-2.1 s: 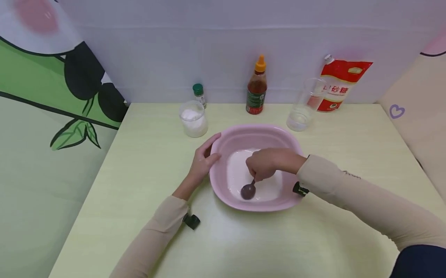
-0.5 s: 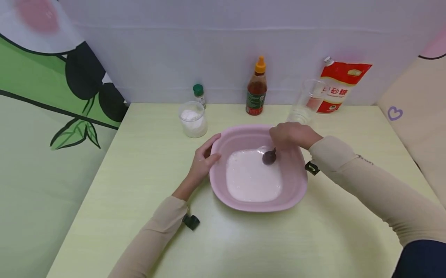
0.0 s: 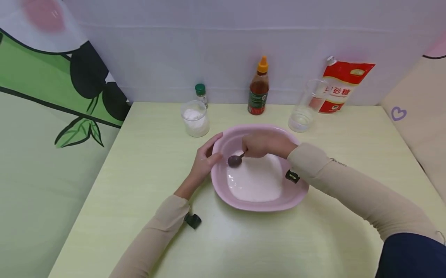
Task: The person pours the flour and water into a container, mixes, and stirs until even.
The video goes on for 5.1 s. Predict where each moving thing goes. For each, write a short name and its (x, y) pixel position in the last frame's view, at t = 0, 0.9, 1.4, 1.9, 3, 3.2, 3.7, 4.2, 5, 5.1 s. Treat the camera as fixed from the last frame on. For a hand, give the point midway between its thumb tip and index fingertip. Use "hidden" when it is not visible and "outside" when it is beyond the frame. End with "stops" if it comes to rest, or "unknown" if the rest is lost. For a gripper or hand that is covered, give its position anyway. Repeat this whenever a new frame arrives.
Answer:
brown spoon: (238, 159) (255, 151) (249, 188) (263, 157) (269, 159) (252, 151) (242, 185) (270, 160) (241, 186) (248, 189)
right hand: (243, 158) (258, 145) (253, 178) (264, 149) (269, 148) (255, 146) (245, 177) (270, 149) (245, 177) (253, 179)

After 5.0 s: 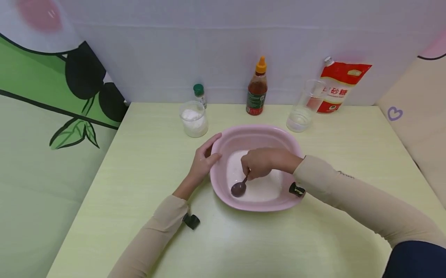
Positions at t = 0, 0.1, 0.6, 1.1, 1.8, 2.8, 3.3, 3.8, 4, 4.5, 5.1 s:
brown spoon: (240, 187) (248, 190) (267, 151) (239, 177) (272, 156) (277, 174) (245, 153) (255, 191) (273, 185) (265, 158) (258, 157)
right hand: (245, 178) (252, 180) (268, 144) (244, 171) (270, 146) (274, 162) (248, 149) (258, 182) (272, 172) (267, 149) (263, 157)

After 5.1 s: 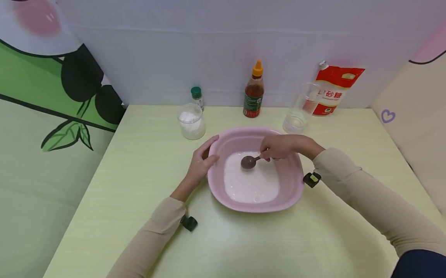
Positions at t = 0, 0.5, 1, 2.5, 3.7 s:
brown spoon: (255, 159) (260, 150) (258, 143) (302, 143) hidden
right hand: (260, 159) (258, 156) (252, 150) (294, 148) unknown

